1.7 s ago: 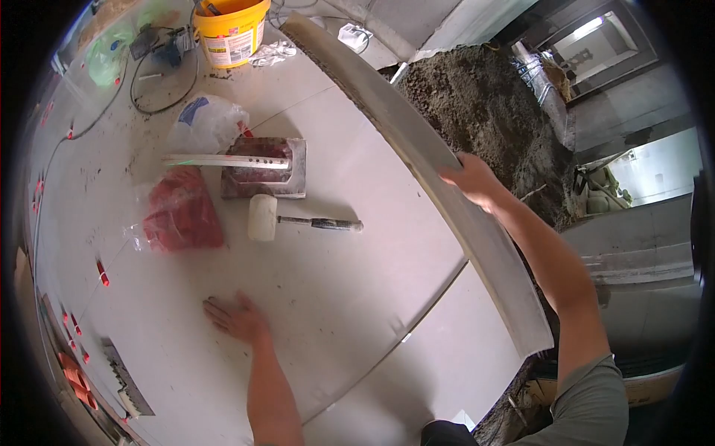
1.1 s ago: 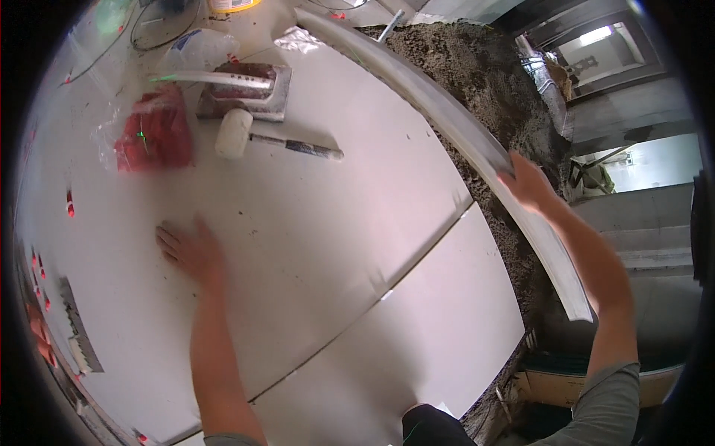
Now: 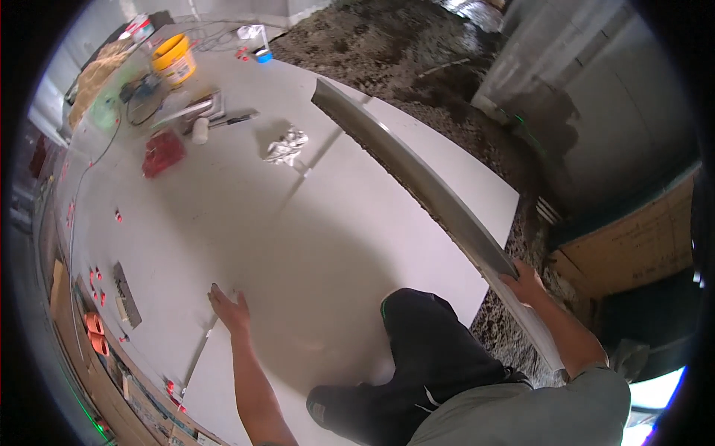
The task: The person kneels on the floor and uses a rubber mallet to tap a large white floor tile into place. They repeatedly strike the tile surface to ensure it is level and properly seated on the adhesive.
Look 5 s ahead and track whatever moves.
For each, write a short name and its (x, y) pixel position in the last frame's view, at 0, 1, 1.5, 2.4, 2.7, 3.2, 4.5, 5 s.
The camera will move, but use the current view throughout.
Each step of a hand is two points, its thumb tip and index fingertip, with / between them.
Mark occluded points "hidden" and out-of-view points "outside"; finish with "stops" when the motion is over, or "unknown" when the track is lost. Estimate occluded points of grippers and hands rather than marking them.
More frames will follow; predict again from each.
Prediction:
long metal straightedge: (447, 206) (416, 249) (441, 230) (604, 265) (629, 288) (637, 288) (578, 308) (581, 331)
dirty white rag: (286, 146) (254, 157) (274, 262) (566, 353) (578, 362) (575, 363) (585, 330) (589, 301)
left hand: (239, 294)/(212, 284) (261, 171)/(256, 167) (286, 264)/(277, 258) (550, 350)/(550, 335) (558, 372)/(562, 352) (559, 371)/(559, 365) (578, 331)/(568, 326) (582, 296)/(578, 296)
right hand: (501, 278)/(509, 263) (489, 317)/(499, 318) (491, 292)/(494, 291) (595, 324)/(595, 316) (624, 316)/(620, 312) (635, 304)/(629, 307) (575, 346)/(574, 345) (576, 386)/(576, 386)

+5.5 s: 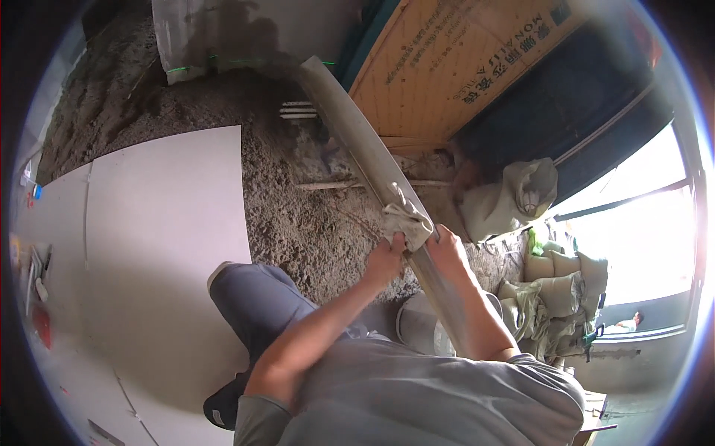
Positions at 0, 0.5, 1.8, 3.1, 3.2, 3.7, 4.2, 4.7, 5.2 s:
long metal straightedge: (385, 184) (395, 194) (567, 105) (348, 20) (348, 20) (315, 73) stops
dirty white rag: (406, 222) (356, 149) (310, 233) (257, 313) (257, 313) (263, 248) (289, 194) (280, 239) (282, 203)
left hand: (400, 231)/(393, 240) (342, 151)/(352, 163) (306, 226)/(301, 221) (238, 319)/(240, 308) (237, 320)/(240, 308) (225, 247)/(264, 233) (202, 249)/(255, 227) (218, 257)/(256, 230) (197, 254)/(238, 220)
right hand: (426, 231)/(433, 238) (448, 245)/(460, 252) (585, 93)/(578, 93) (336, 41)/(343, 44) (335, 42)/(344, 45) (261, 261)/(248, 243) (275, 191)/(277, 187) (270, 210)/(274, 210) (270, 200)/(276, 185)

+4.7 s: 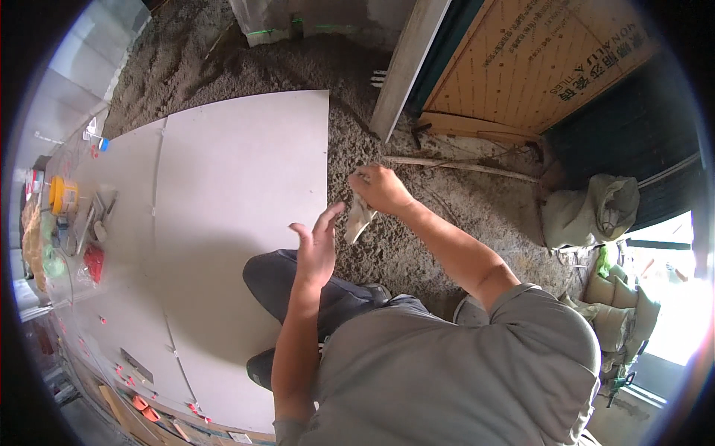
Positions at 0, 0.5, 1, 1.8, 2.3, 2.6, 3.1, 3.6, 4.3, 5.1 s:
dirty white rag: (360, 212) (367, 178) (364, 180) (319, 209) (326, 168) (296, 150) (254, 159) (198, 156) (324, 97) (253, 180)
left hand: (292, 224)/(336, 200) (271, 218)/(319, 188) (268, 216)/(313, 186) (211, 330)/(221, 310) (236, 374)/(241, 365) (249, 359)/(250, 357) (222, 264)/(210, 278) (222, 252)/(204, 267) (219, 251)/(200, 262) (219, 233)/(199, 248)
right hand: (354, 182)/(358, 182) (354, 173)/(363, 158) (359, 185)/(363, 169) (321, 224)/(313, 210) (316, 182)/(313, 170) (295, 165)/(291, 158) (247, 181)/(242, 171) (190, 178)/(186, 167) (311, 105)/(311, 96) (257, 192)/(246, 181)

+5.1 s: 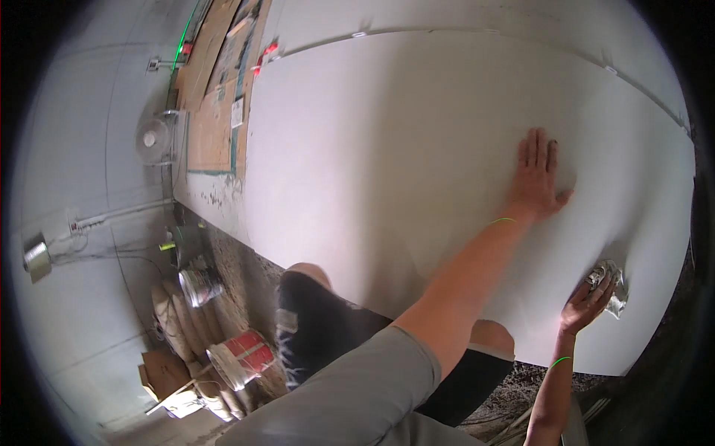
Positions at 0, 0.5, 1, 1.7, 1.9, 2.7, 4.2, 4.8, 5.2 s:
dirty white rag: (607, 285) (615, 284) (457, 284) (579, 325) (550, 315) (483, 238) (472, 55) (471, 59) (446, 50)
left hand: (566, 191)/(551, 142) (400, 333)/(430, 317) (342, 231)/(334, 210) (334, 229)/(326, 207) (354, 214)/(344, 189) (352, 260)/(354, 244) (327, 120)/(303, 108) (319, 123)/(299, 110) (349, 37)/(339, 29)
right hand: (591, 280)/(610, 272) (600, 270)/(615, 262) (432, 302)/(430, 285) (569, 312)/(578, 308) (526, 321)/(537, 310) (462, 254)/(480, 238) (468, 66)/(460, 47) (456, 66)/(459, 54) (440, 55)/(447, 35)

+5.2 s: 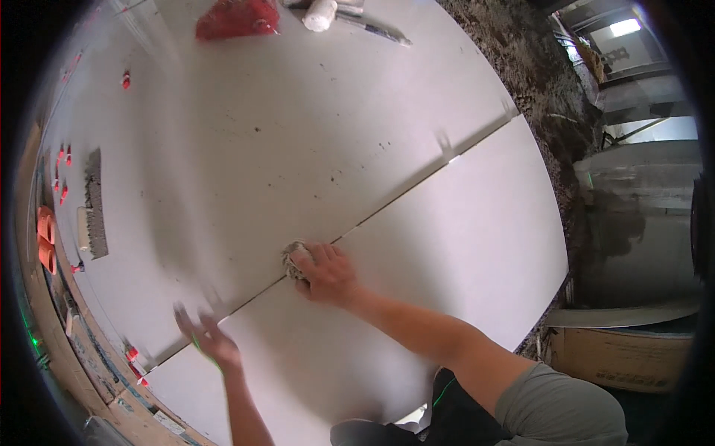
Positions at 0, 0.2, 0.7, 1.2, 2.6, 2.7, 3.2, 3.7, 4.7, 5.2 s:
dirty white rag: (297, 260) (296, 265) (308, 189) (295, 113) stops
red rubber tile-beating paddle with white handle: hidden (333, 6) (333, 6) (336, 9) (501, 261) (498, 259) (492, 299) (502, 281) (581, 193) (561, 165)
left hand: (203, 313)/(181, 306) (207, 183)/(180, 199) (218, 177)/(184, 199) (224, 186)/(191, 203) (212, 171)/(181, 192) (212, 167)/(180, 187) (322, 293)/(290, 292) (393, 296)/(363, 314) (413, 296)/(383, 302) (418, 297)/(388, 303)
right hand: (302, 275)/(296, 253) (302, 281)/(295, 258) (305, 201)/(318, 164) outside (508, 286)/(500, 292) (507, 290)/(499, 295) (511, 332)/(507, 332) (524, 312)/(512, 315) (586, 252)/(572, 256) (576, 229)/(563, 237)

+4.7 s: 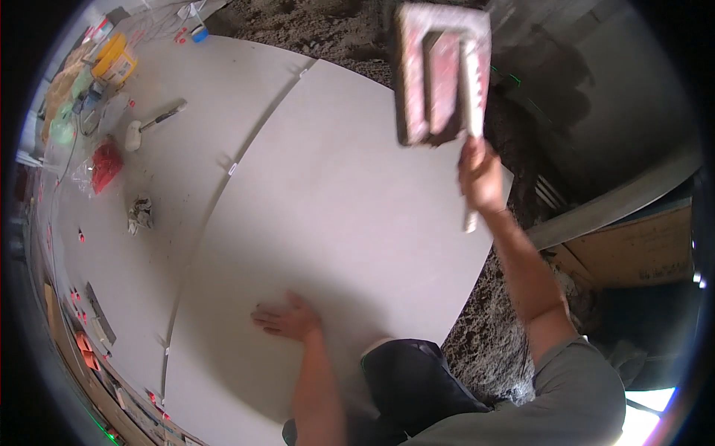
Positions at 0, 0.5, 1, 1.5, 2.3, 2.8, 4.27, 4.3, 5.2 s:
red rubber tile-beating paddle with white handle: (442, 76) (374, 70) (323, 166) (276, 218) (356, 153) (470, 157) (385, 232) (384, 232) (374, 289)
left hand: (289, 292)/(257, 307) (291, 292)/(261, 307) (292, 291)/(261, 306) (292, 292)/(262, 304) (282, 292)/(256, 301) (276, 290)/(251, 299) (269, 391)/(253, 398) (265, 403)/(253, 409) (283, 411)/(257, 411)
right hand: (459, 144)/(454, 160) (402, 128)/(410, 148) (371, 204)/(371, 205) (320, 238)/(328, 228) (422, 224)/(424, 224) (488, 225)/(481, 234) (405, 241)/(413, 248) (403, 242)/(412, 247) (424, 311)/(422, 315)

